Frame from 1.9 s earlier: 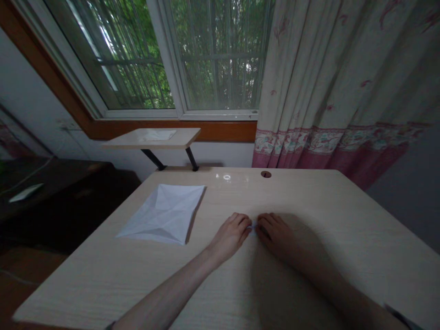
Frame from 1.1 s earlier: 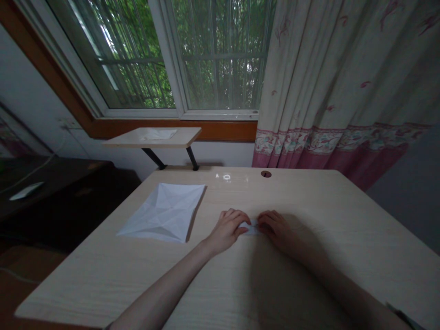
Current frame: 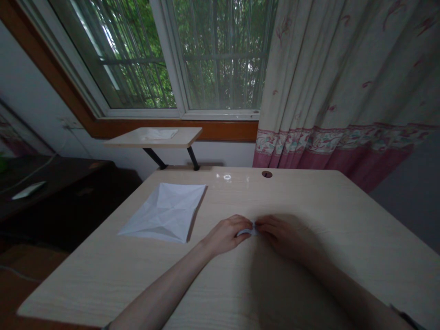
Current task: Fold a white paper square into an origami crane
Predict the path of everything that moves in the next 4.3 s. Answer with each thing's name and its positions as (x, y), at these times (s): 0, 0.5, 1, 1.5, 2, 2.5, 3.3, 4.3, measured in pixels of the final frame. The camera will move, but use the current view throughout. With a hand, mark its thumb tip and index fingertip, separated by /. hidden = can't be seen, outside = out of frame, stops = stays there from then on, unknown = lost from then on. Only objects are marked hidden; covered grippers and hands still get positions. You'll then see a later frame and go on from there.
left hand: (251, 235)/(256, 233) (250, 230)/(254, 230) (249, 226)/(253, 227) (246, 224)/(252, 223) (247, 226)/(244, 220) (246, 226)/(242, 220) (248, 225)/(251, 222) (253, 235)/(250, 232)
right hand: (267, 233)/(254, 233) (263, 234)/(253, 233) (264, 230)/(255, 230) (269, 227)/(255, 226) (264, 225)/(259, 225) (264, 225)/(263, 225) (266, 227)/(260, 227) (263, 233)/(255, 235)

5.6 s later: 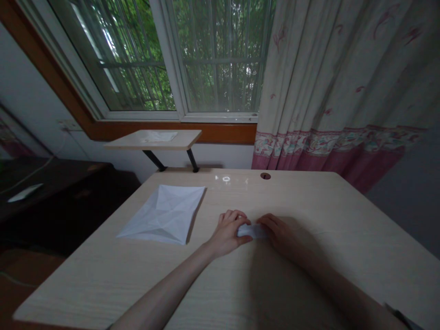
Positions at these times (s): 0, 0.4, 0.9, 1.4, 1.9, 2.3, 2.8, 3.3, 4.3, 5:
left hand: (251, 239)/(251, 227) (251, 239)/(250, 220) (250, 233)/(251, 221) (248, 232)/(252, 218) (250, 234)/(249, 217) (249, 231)/(249, 215) (247, 228)/(245, 212) (247, 226)/(246, 218) (249, 238)/(250, 224) (246, 228)/(248, 221)
right hand: (271, 230)/(256, 229) (271, 230)/(255, 227) (260, 231)/(251, 223) (262, 232)/(252, 218) (261, 232)/(252, 219) (261, 232)/(251, 221) (261, 235)/(251, 227) (262, 238)/(251, 235) (263, 238)/(255, 234) (262, 229)/(258, 211)

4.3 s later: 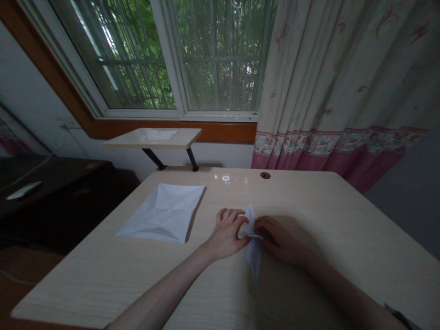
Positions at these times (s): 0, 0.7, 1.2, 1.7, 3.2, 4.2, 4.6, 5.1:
white paper origami crane: (252, 237) (252, 235) (252, 237) (253, 237) (257, 230) (257, 213) (252, 215) (252, 222)
left hand: (248, 237)/(249, 224) (245, 228)/(247, 220) (245, 230)/(250, 216) (249, 232)/(250, 218) (247, 226)/(251, 215) (240, 225)/(250, 216) stops
right hand: (263, 238)/(254, 233) (262, 228)/(257, 210) (260, 228)/(251, 216) (261, 228)/(254, 213) (262, 223)/(259, 227) (271, 224)/(263, 214) (264, 227)/(257, 224) (261, 230)/(254, 229)

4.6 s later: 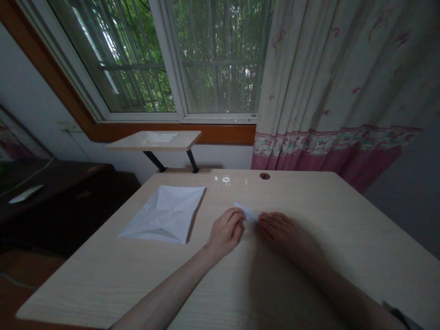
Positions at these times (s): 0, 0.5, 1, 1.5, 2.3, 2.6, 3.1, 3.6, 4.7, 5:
white paper origami crane: (252, 215) (252, 222) (257, 232) (257, 239) (256, 239) (256, 236) (254, 227) stops
left hand: (238, 222)/(247, 219) (240, 225)/(246, 222) (247, 232)/(250, 221) (246, 232)/(254, 232) (247, 244)/(254, 235) (250, 245)/(254, 235) (251, 237)/(255, 228) (248, 234)/(250, 214) (249, 233)/(252, 220) (255, 244)/(253, 219)
right hand: (265, 227)/(257, 224) (261, 230)/(254, 229) (262, 230)/(258, 231) (264, 230)/(257, 229) (266, 239)/(261, 234) (265, 239)/(261, 237) (263, 235)/(258, 227) (263, 233)/(258, 216) (259, 231)/(250, 219) (260, 231)/(251, 221)

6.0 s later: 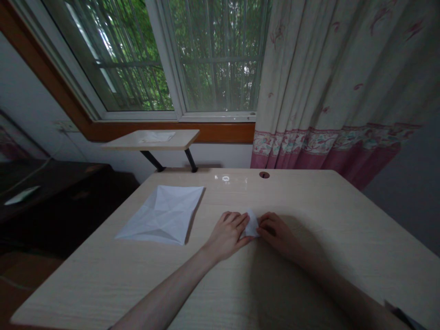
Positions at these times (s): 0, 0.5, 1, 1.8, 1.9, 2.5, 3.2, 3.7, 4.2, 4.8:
left hand: (254, 239)/(252, 220) (246, 222)/(243, 208) (247, 222)/(244, 223) (250, 231)/(243, 239) (250, 232)/(243, 239) (252, 235)/(246, 241) (250, 229)/(246, 236) (249, 229)/(249, 233) (247, 225)/(251, 228) (246, 225)/(245, 218)
right hand: (259, 227)/(260, 234) (260, 227)/(260, 230) (263, 225)/(257, 228) (265, 226)/(257, 224) (265, 227)/(257, 225) (267, 230)/(256, 224) (261, 238)/(252, 229) (261, 236)/(252, 229) (265, 234)/(256, 227) (262, 231)/(259, 232)

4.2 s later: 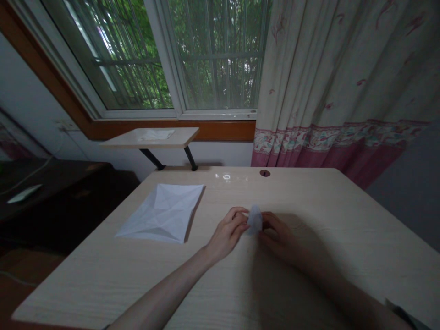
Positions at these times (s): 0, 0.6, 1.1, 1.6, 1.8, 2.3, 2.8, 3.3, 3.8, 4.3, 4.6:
white paper origami crane: (254, 221) (253, 222) (252, 224) (253, 224) (253, 224) (250, 227) (254, 229) (256, 231) (251, 232) (249, 216) (250, 213)
left hand: (247, 224)/(252, 227) (246, 224)/(245, 217) (246, 224)/(249, 226) (251, 230)/(253, 224) (252, 232)/(253, 225) (246, 232)/(251, 230) (250, 227)/(251, 228) (247, 234)/(245, 236) (246, 222)/(243, 234) (235, 207)/(237, 213) (232, 205)/(234, 210)
right hand: (265, 233)/(257, 226) (262, 230)/(259, 231) (261, 233)/(250, 222) (258, 235)/(247, 219) (258, 236)/(247, 220) (261, 236)/(247, 223) (262, 233)/(254, 222) (263, 232)/(263, 235) (261, 228)/(267, 237) (266, 216)/(264, 221) (272, 212)/(269, 219)

